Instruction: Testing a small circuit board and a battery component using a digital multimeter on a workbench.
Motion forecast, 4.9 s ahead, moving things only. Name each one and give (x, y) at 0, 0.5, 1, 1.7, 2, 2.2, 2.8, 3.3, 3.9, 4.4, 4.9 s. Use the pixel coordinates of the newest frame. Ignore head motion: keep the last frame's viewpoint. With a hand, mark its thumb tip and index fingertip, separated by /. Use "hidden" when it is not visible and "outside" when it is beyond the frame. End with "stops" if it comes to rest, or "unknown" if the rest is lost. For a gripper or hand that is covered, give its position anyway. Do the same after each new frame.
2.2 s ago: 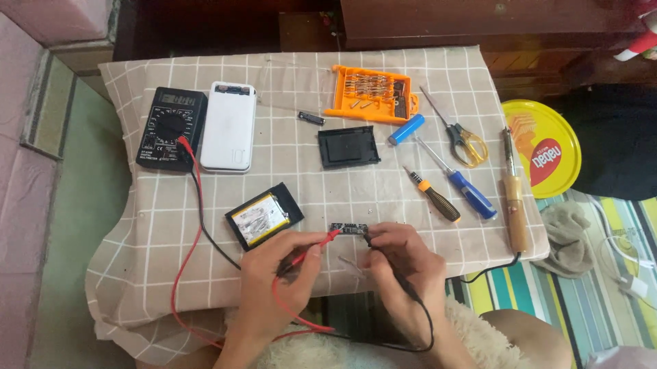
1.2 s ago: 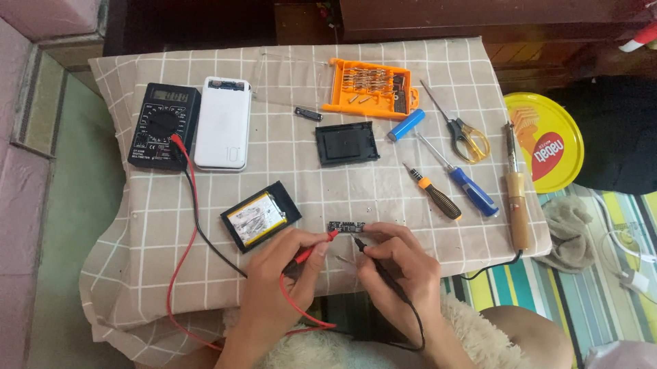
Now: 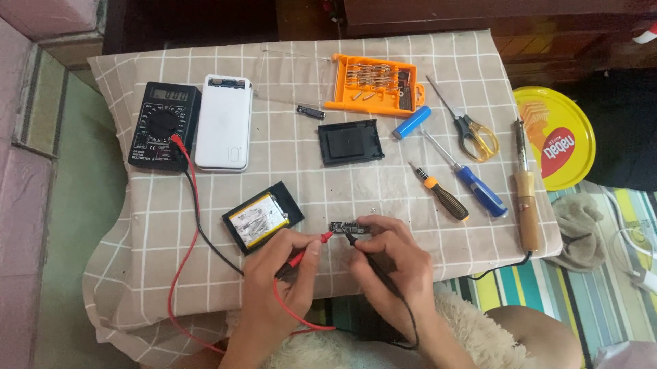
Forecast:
black multimeter probe: (373, 263) (386, 251) (387, 249) (387, 237) (391, 232) (390, 232) (387, 234) (389, 237) stops
right hand: (357, 254)/(359, 254) (361, 246)/(359, 244) (361, 246)/(359, 241) (360, 235)/(354, 228) (365, 229)/(357, 226) (364, 228)/(356, 225) (360, 230)/(354, 225) (364, 231)/(356, 228) stops

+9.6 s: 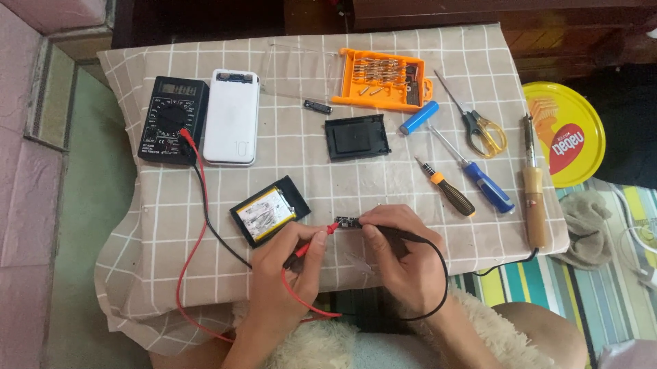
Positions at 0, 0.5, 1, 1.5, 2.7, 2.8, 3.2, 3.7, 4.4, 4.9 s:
black multimeter probe: (393, 232) (394, 232) (394, 233) (395, 229) (396, 241) (400, 251) (385, 265) stops
left hand: (321, 236)/(326, 244) (319, 236)/(324, 243) (320, 237)/(326, 241) (320, 234)/(326, 244) (321, 236)/(326, 241) (322, 236)/(327, 240) (329, 241)/(331, 243) (331, 240)/(333, 245) (333, 241)/(336, 233) (330, 239)/(333, 238)
right hand: (369, 226)/(361, 223) (368, 228)/(362, 223) (368, 228)/(362, 222) (369, 224)/(361, 221) (375, 240)/(371, 232) (380, 248)/(382, 239) (367, 248)/(377, 250) (364, 248)/(374, 249) (365, 247)/(376, 254) (365, 245)/(373, 245)

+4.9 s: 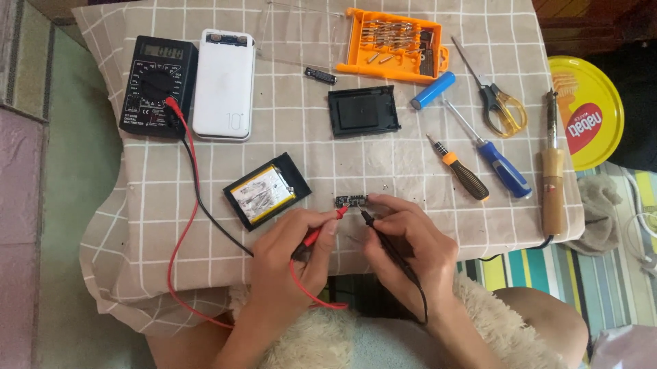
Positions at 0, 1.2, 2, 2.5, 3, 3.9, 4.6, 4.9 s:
black multimeter probe: (389, 248) (387, 246) (381, 243) (382, 243) (377, 241) (376, 240) (378, 242) (381, 244)
right hand: (371, 231)/(380, 231) (368, 230)/(379, 232) (364, 228)/(373, 232) stops

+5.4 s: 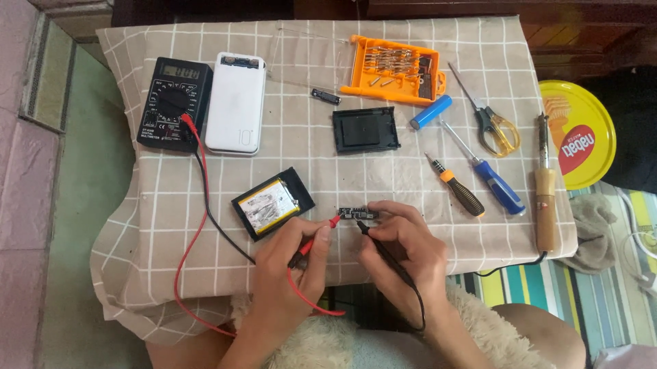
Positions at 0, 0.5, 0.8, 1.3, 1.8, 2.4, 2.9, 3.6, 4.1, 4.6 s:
red multimeter probe: (313, 241) (314, 240) (314, 245) (330, 242) stops
black multimeter probe: (385, 253) (386, 255) (400, 257) stops
left hand: (325, 232)/(329, 236) (325, 233)/(327, 237) (327, 237)/(332, 238) (346, 241)/(350, 231) stops
right hand: (366, 238)/(375, 242) (369, 240)/(375, 244) (380, 244)/(387, 246) (379, 239)/(385, 239) stops

